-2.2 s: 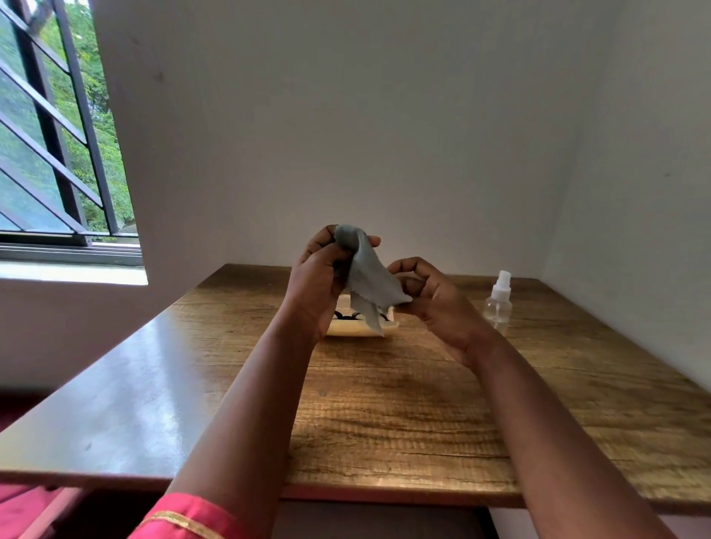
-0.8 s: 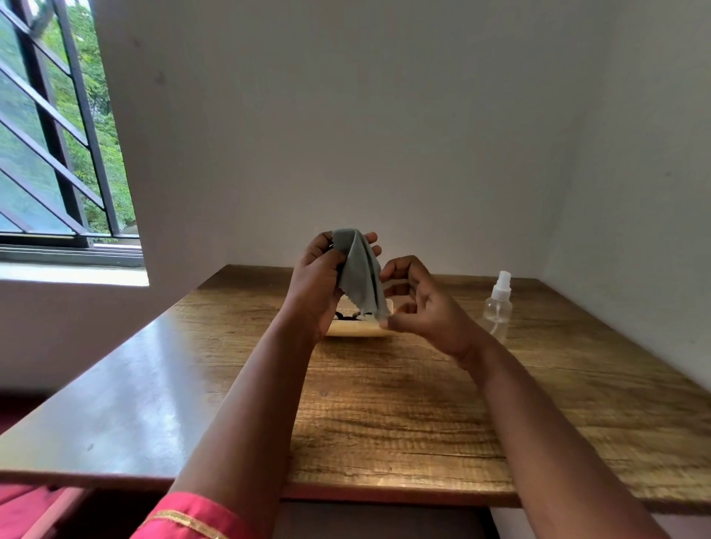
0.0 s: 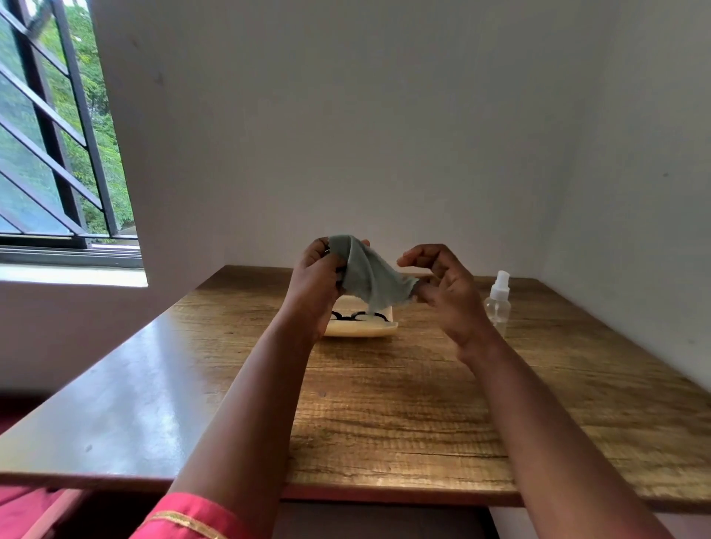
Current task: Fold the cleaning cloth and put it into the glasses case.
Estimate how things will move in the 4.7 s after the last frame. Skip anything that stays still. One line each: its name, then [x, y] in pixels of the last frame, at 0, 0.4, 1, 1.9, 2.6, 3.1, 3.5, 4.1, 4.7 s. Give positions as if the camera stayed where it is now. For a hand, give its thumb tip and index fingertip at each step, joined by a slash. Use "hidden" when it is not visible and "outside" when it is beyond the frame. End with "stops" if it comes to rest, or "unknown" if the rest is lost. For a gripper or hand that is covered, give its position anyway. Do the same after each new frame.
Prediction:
grey cleaning cloth: [371, 277] [372, 279] [385, 278] [389, 280] [391, 290] [394, 295] [390, 290] [378, 288] [388, 289]
left hand: [343, 258]/[356, 242] [342, 268]/[356, 252] [345, 273]/[359, 253] [351, 275]/[365, 259] [369, 291]/[363, 271] [370, 300]/[370, 272] [392, 300]/[388, 272] [380, 280]/[378, 272] [370, 275]/[370, 268]
right hand: [406, 285]/[406, 260] [410, 289]/[408, 277] [439, 273]/[435, 261] [437, 281]/[429, 264] [417, 296]/[420, 280] [418, 292]/[420, 272] [393, 287]/[393, 261] [397, 281]/[404, 248] [401, 280]/[401, 278]

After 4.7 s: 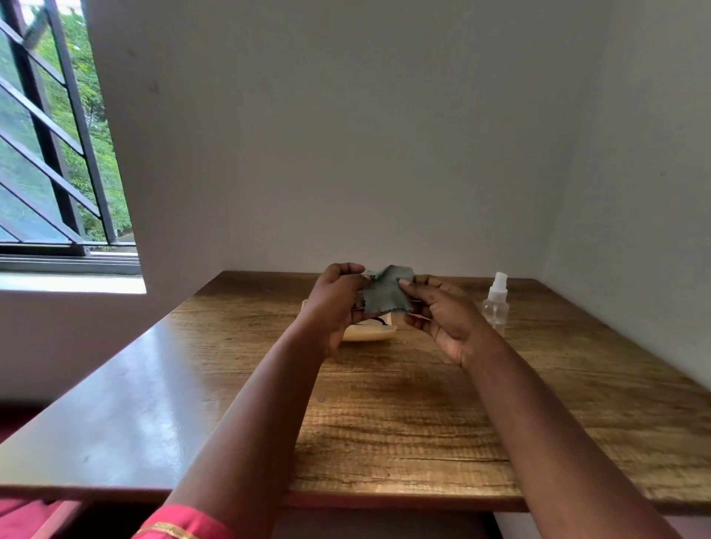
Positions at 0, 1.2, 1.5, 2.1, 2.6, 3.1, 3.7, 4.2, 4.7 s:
grey cleaning cloth: [386, 292] [394, 304] [395, 299] [397, 297] [394, 299] [391, 292] [393, 316] [399, 308] [396, 310]
translucent beige glasses case: [362, 331] [362, 331] [362, 331] [362, 331] [362, 331] [362, 331] [362, 331] [362, 331] [345, 324]
left hand: [367, 279]/[367, 272] [372, 290]/[384, 287] [380, 298]/[376, 276] [369, 290]/[381, 283] [387, 285]/[379, 286] [369, 303]/[374, 295] [381, 306]/[367, 304] [314, 286]/[314, 284] [302, 311]/[308, 302]
right hand: [398, 283]/[399, 281] [408, 286]/[400, 278] [407, 298]/[405, 267] [414, 291]/[407, 285] [404, 281]/[402, 288] [411, 302]/[403, 293] [396, 301]/[400, 315] [409, 298]/[398, 300] [406, 300]/[395, 307]

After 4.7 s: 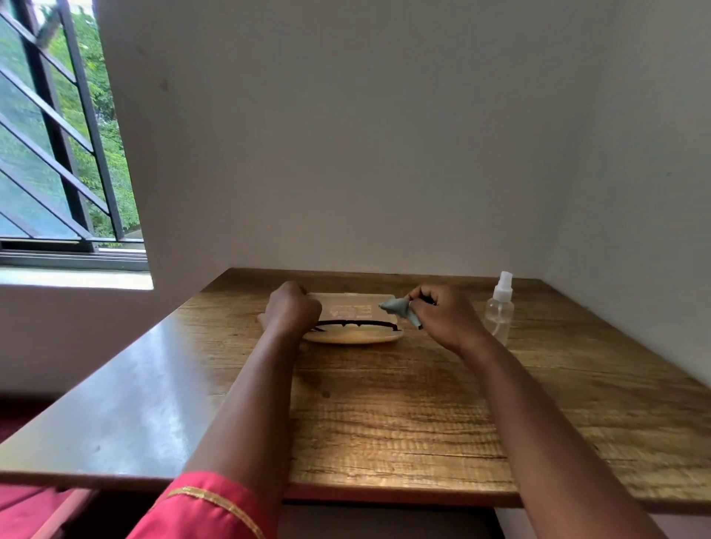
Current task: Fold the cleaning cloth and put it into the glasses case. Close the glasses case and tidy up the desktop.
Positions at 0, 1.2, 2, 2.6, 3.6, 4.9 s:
grey cleaning cloth: [401, 308] [360, 327] [375, 328] hidden hidden hidden
translucent beige glasses case: [352, 319] [366, 323] [373, 324] [368, 325] [389, 332] [393, 327]
small clear spray bottle: [499, 310] [499, 310] [499, 310] [499, 310] [499, 310] [449, 305]
left hand: [308, 307]/[313, 299] [334, 303]/[336, 294] [333, 307]/[337, 296] [376, 312]/[368, 305] [378, 348]/[376, 320] [381, 342]/[378, 310]
right hand: [411, 298]/[400, 304] [367, 325]/[351, 322] [372, 347]/[388, 268] [380, 331]/[380, 303] [404, 307]/[398, 296] [418, 291]/[460, 249]

